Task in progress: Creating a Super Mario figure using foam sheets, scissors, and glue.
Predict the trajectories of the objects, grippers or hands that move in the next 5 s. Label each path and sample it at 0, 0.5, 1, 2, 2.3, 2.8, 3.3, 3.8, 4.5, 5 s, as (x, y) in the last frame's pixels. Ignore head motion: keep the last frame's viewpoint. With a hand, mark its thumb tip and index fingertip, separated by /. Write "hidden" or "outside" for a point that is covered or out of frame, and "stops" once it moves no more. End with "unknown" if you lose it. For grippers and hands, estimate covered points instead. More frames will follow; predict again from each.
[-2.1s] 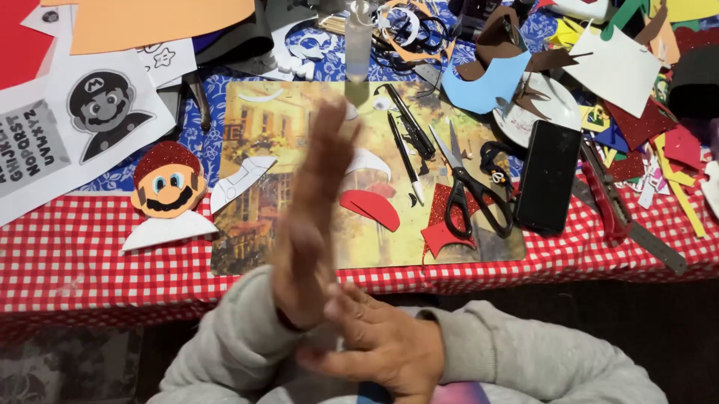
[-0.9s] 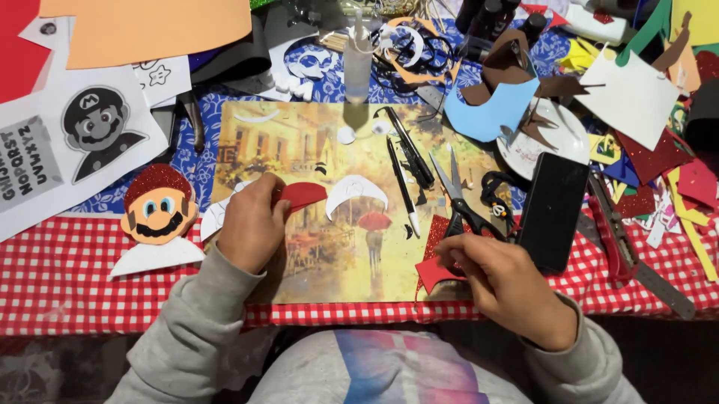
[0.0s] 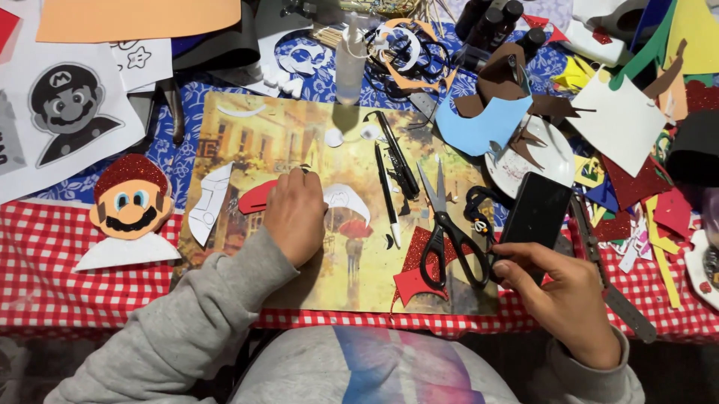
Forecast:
crescent-shaped paper cap template: (345, 200) (347, 216) (338, 277) (373, 144) (354, 119) (351, 101) (370, 121) (381, 142) stops
black-handled scissors: (443, 222) (447, 226) (451, 210) (479, 101) (446, 119) (396, 160) (397, 174) stops
left hand: (316, 206)/(312, 195) (327, 222)/(323, 217) (322, 251)/(318, 246) (346, 158)/(343, 153) (330, 145)/(326, 138) (328, 137)/(324, 132) (347, 160)/(340, 148) (361, 178)/(356, 171) stops
right hand: (501, 263)/(500, 247) (458, 248)/(465, 233) (452, 241)/(470, 232) (452, 139)/(444, 113) (427, 169)/(431, 132) (407, 214)/(377, 168) (400, 233)/(379, 187) (404, 232)/(379, 196) stops

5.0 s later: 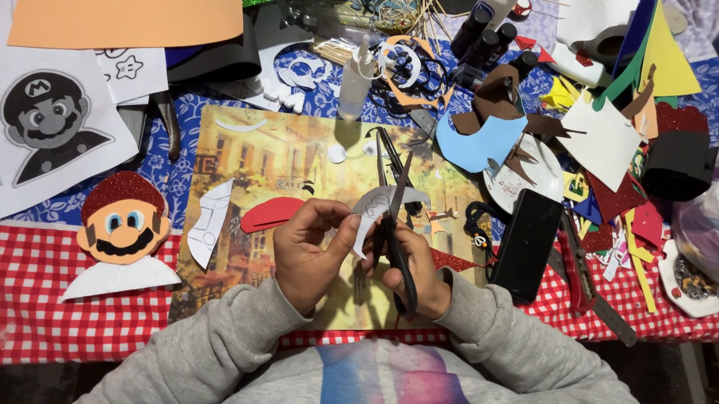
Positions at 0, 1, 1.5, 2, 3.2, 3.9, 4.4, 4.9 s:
crescent-shaped paper cap template: (383, 200) (368, 198) (362, 196) (352, 197) (333, 193) stops
black-handled scissors: (391, 222) (383, 225) (378, 226) (373, 229) stops
left hand: (354, 223)/(350, 214) (340, 215)/(336, 205) (333, 212)/(329, 200) (321, 204)/(317, 191) (342, 215)/(348, 209) (336, 214)/(343, 209) (333, 213)/(338, 209) (333, 214)/(337, 212)
right hand: (398, 281)/(366, 236) (382, 280)/(363, 245) (374, 277)/(364, 244) (370, 281)/(360, 248) (367, 281)/(359, 253) stops

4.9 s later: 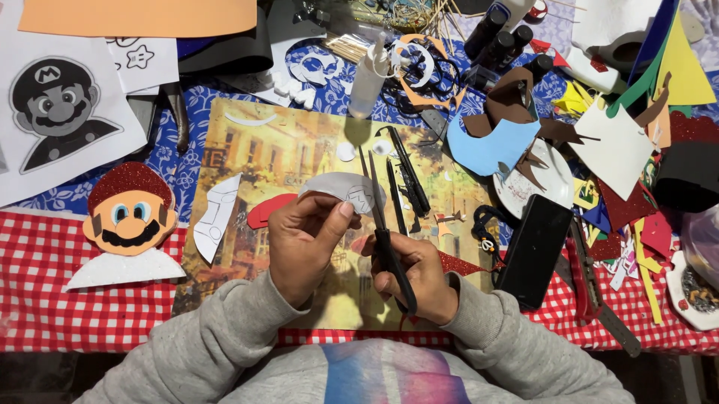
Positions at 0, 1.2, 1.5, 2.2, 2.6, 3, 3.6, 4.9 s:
crescent-shaped paper cap template: (345, 186) (346, 177) (347, 170) (351, 168) (353, 167) (353, 166) (359, 173) (354, 181)
left hand: (346, 211)/(350, 208) (337, 203)/(341, 204) (342, 206)/(346, 203) (337, 202)/(340, 199) (334, 199)/(336, 197) (349, 210)/(347, 200) (344, 205)/(346, 206) (333, 197)/(336, 199)

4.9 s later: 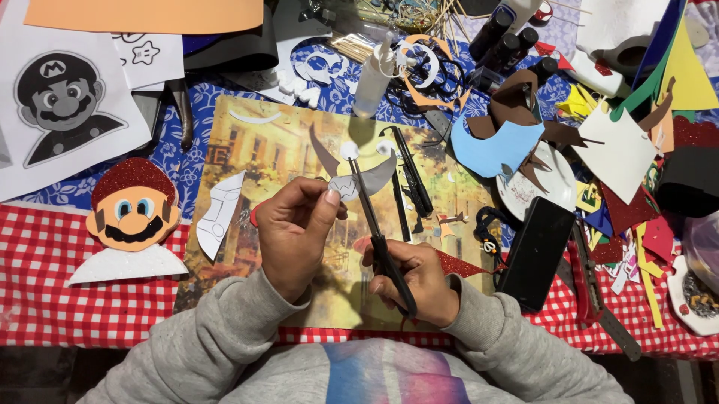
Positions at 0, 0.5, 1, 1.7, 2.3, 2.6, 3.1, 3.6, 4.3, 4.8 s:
crescent-shaped paper cap template: (355, 180) (355, 178) (353, 178) (375, 207) stops
black-handled scissors: (376, 236) (375, 236) (376, 236) (429, 203) (407, 195) (413, 186) stops
small round paper M emblem: hidden hidden hidden (339, 186) (359, 329) (345, 331) (354, 318) (362, 306) (327, 261) (341, 276)
white foam sheet: (617, 150) (617, 150) (617, 150) (617, 150) (617, 150) (617, 150) (635, 128) outside (366, 249) (363, 260)
left hand: (334, 196)/(337, 198) (329, 190)/(332, 192) (329, 187)/(331, 189) (320, 189)/(322, 190) (345, 332)/(343, 327) (332, 336)/(328, 327) (365, 292)/(372, 266) (352, 306)/(355, 290) (315, 272)/(312, 263) (331, 274)/(329, 265)
right hand: (370, 286)/(359, 249) (369, 285)/(358, 250) (366, 281)/(361, 254) (427, 246)/(442, 195) (421, 223)/(431, 211) (608, 200)/(616, 196) (629, 159)/(678, 163) outside (423, 278)/(431, 262) (352, 279)/(350, 254)

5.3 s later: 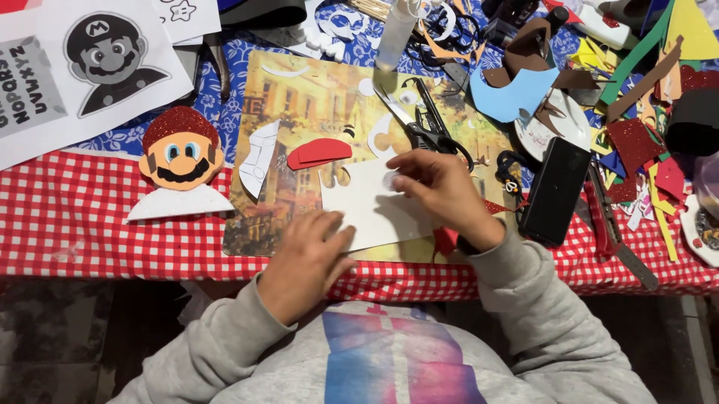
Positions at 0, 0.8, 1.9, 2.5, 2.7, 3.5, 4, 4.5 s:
small round paper M emblem: (392, 181) (401, 214) (396, 208) (382, 208) (380, 207) (381, 210) (376, 208) (375, 211)
white foam sheet: (368, 205) (383, 228) (354, 176) (361, 183) (350, 171) stops
left hand: (348, 252)/(342, 231) (328, 186)/(332, 182) (342, 208)/(334, 188) (340, 204)/(322, 152) (355, 203)/(338, 158) (376, 203)/(375, 200) (368, 202)/(365, 203) (366, 206)/(360, 207)
right hand: (394, 183)/(388, 168) (408, 205)/(397, 199) (408, 207)/(404, 198) (390, 208)/(389, 203) (390, 208)/(388, 203) (430, 187)/(423, 178) (401, 203)/(398, 198) (401, 204)/(397, 200)

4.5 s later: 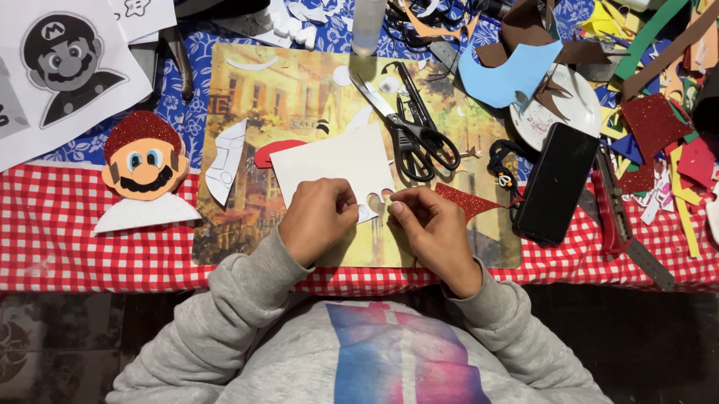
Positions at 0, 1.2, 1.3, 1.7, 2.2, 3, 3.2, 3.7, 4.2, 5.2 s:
black pen with white cap: (400, 110) (400, 110) (400, 110) (400, 110) (400, 110) (400, 110) (387, 107) (433, 130) (536, 178) (409, 252)
left hand: (356, 207)/(349, 208) (357, 209)/(352, 205) (357, 209)/(351, 201) (350, 238)/(357, 216) (350, 238)/(360, 214) (352, 235)/(356, 213) (352, 232)/(356, 213) (353, 233)/(359, 215) (354, 238)/(361, 220) (349, 240)/(365, 219)
right hand: (393, 206)/(390, 200) (386, 238)/(367, 219) (385, 238)/(367, 219) (382, 239)/(368, 219) (458, 189)/(442, 175) (403, 104)/(417, 104) (414, 108)/(425, 102) (411, 99)/(427, 98) (471, 210)/(471, 190) (374, 242)/(376, 234)

